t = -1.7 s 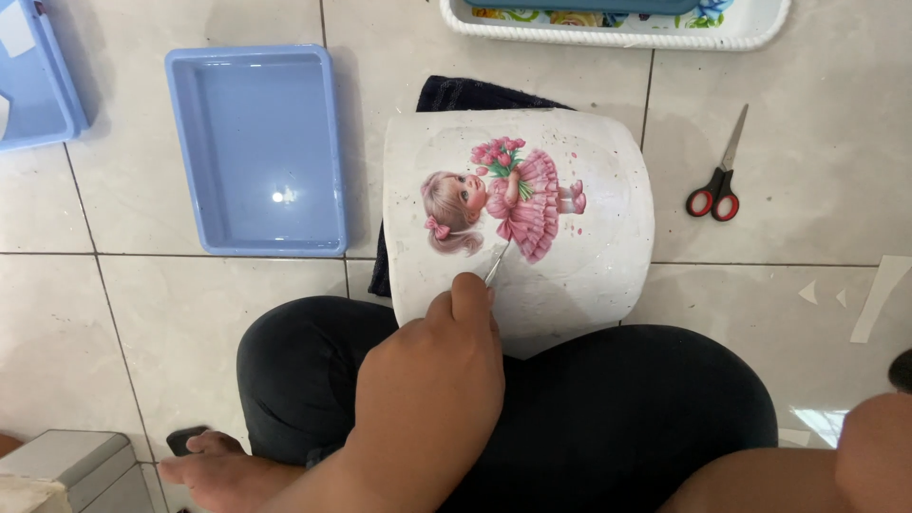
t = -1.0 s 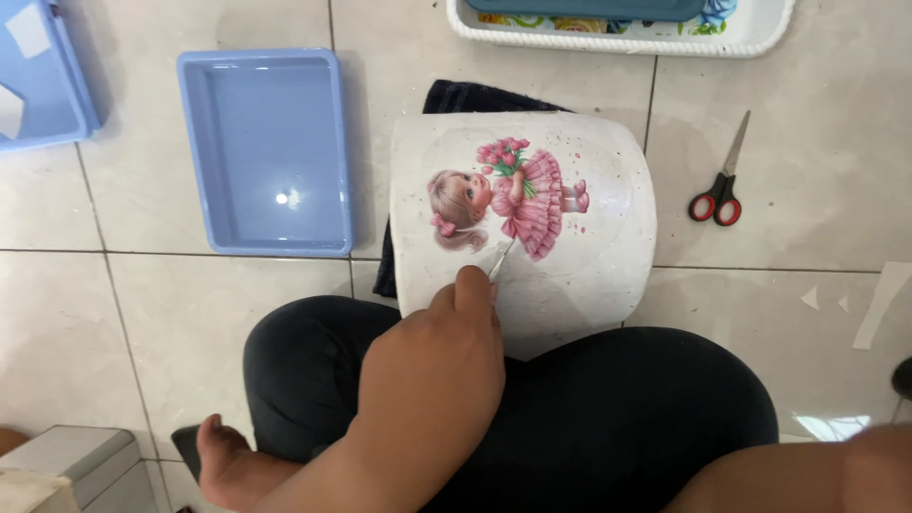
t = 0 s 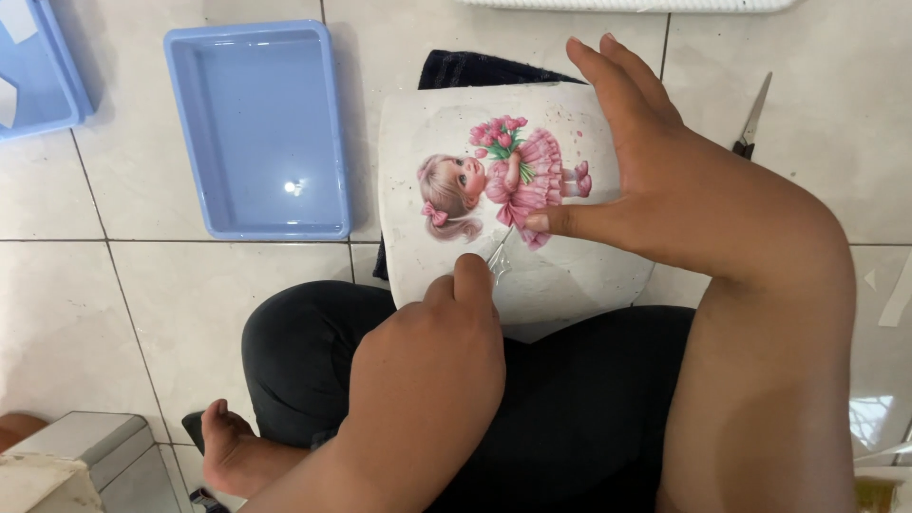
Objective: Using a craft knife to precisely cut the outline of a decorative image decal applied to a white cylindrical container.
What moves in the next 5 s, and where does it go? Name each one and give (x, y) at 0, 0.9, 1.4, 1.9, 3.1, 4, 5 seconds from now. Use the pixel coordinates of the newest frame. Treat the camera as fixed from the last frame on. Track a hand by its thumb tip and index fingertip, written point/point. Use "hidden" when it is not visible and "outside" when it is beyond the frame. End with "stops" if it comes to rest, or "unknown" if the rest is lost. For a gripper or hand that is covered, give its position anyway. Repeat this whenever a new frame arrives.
left hand: (465, 314)/(465, 304) (466, 314)/(464, 304) (462, 319)/(463, 308) (460, 322)/(460, 309) (457, 325)/(458, 311) (449, 326)/(452, 302) (439, 294)/(449, 260)

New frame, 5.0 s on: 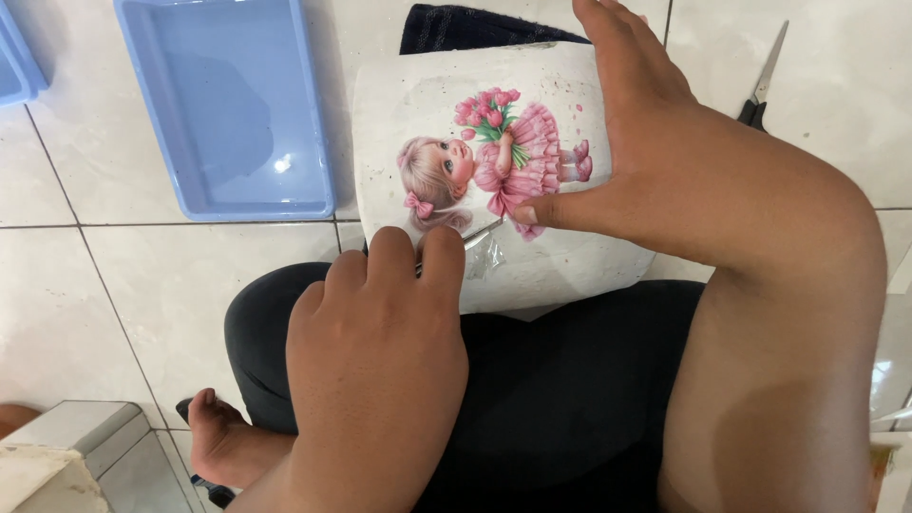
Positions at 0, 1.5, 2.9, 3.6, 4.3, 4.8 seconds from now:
white cylindrical container with girl decal: (496, 178) (536, 221) (606, 233) (616, 174) (565, 210) (579, 159)
metal craft knife: (467, 238) (323, 155) (436, 181) (451, 280) (431, 254) (447, 282)
left hand: (419, 282)/(428, 245) (330, 216)/(323, 192) (501, 236)/(484, 200) (471, 236)/(451, 249) (450, 216)/(442, 224) (520, 278)/(499, 284)
right hand: (550, 215)/outside (587, 202)/(651, 6) (826, 90)/(822, 36) (818, 69)/(822, 9) (757, 76)/(716, 69) (788, 16)/(714, 29)

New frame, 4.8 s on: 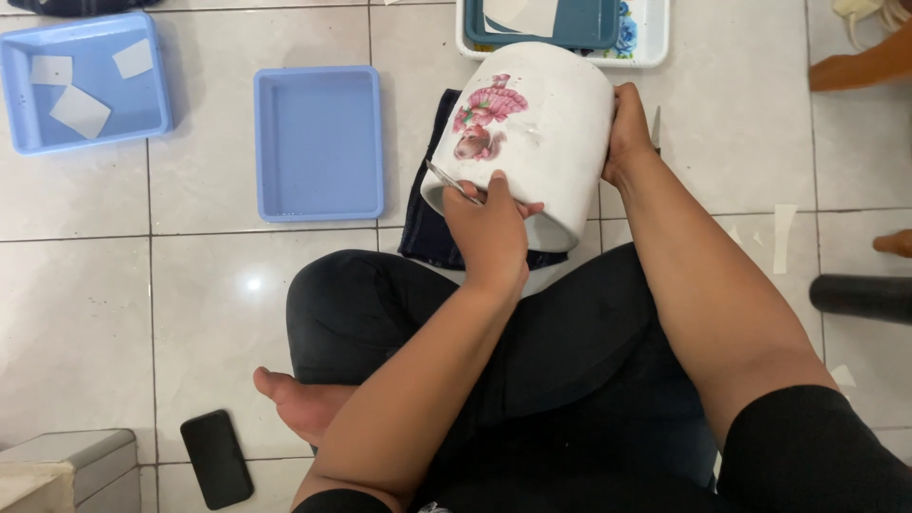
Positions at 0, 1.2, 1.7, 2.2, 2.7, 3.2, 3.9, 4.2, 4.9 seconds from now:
white cylindrical container with girl decal: (524, 143) (512, 142) stops
metal craft knife: (456, 185) (481, 126) (455, 149) (460, 153) (460, 154) (456, 153) stops
left hand: (498, 177)/(486, 187) (454, 134)/(476, 105) (477, 153)/(485, 126) (486, 156)/(488, 132) stops
right hand: (614, 86)/(586, 100) (531, 149)/(542, 55) (531, 157)/(535, 55) stops

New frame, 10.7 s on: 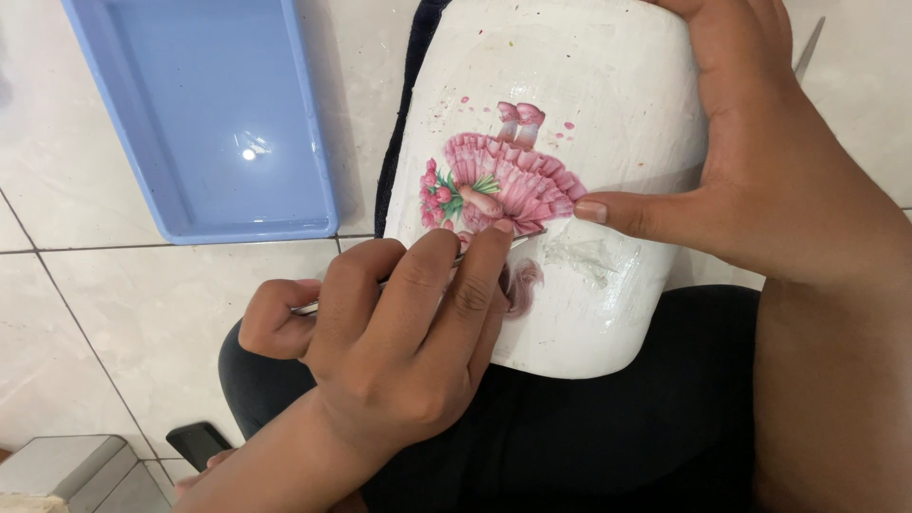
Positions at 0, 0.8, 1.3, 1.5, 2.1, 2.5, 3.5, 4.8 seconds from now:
white cylindrical container with girl decal: (544, 182) (543, 182) (543, 185) (541, 186) (542, 190) (544, 192) (560, 195) (582, 279)
metal craft knife: (443, 262) (442, 263) (441, 267) (446, 269) (446, 268) (507, 257) (545, 247) (179, 118)
left hand: (494, 253)/(492, 224) (491, 252)/(495, 222) (499, 256)/(498, 227) (505, 259)/(505, 231) (495, 261)/(503, 226) (512, 279)/(486, 255) (537, 295)/(516, 298) (224, 148)/(248, 181)
right hand: (595, 214)/outside (591, 216)/outside (591, 215)/outside (590, 216)/outside (595, 198)/outside (597, 203)/outside (589, 207)/outside (669, 114)/outside

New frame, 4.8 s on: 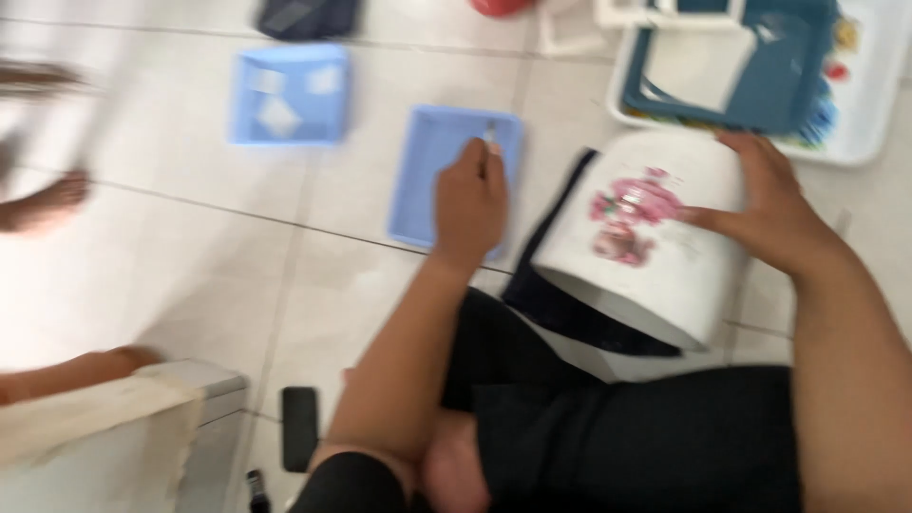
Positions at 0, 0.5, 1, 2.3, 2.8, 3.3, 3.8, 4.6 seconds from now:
white cylindrical container with girl decal: (644, 235) (644, 257) (644, 257) (644, 257) (615, 240) (632, 250) (648, 259) (627, 251)
metal craft knife: (489, 140) (435, 152) (460, 181) (546, 185) (618, 230) (624, 232) (624, 225) (585, 250)
left hand: (499, 154)/(495, 173) (439, 165)/(443, 174) (472, 197)/(465, 195) (541, 198)/(542, 190) (608, 240)/(618, 215) (618, 257)/(624, 216) (614, 268)/(619, 209) (601, 259)/(620, 234)

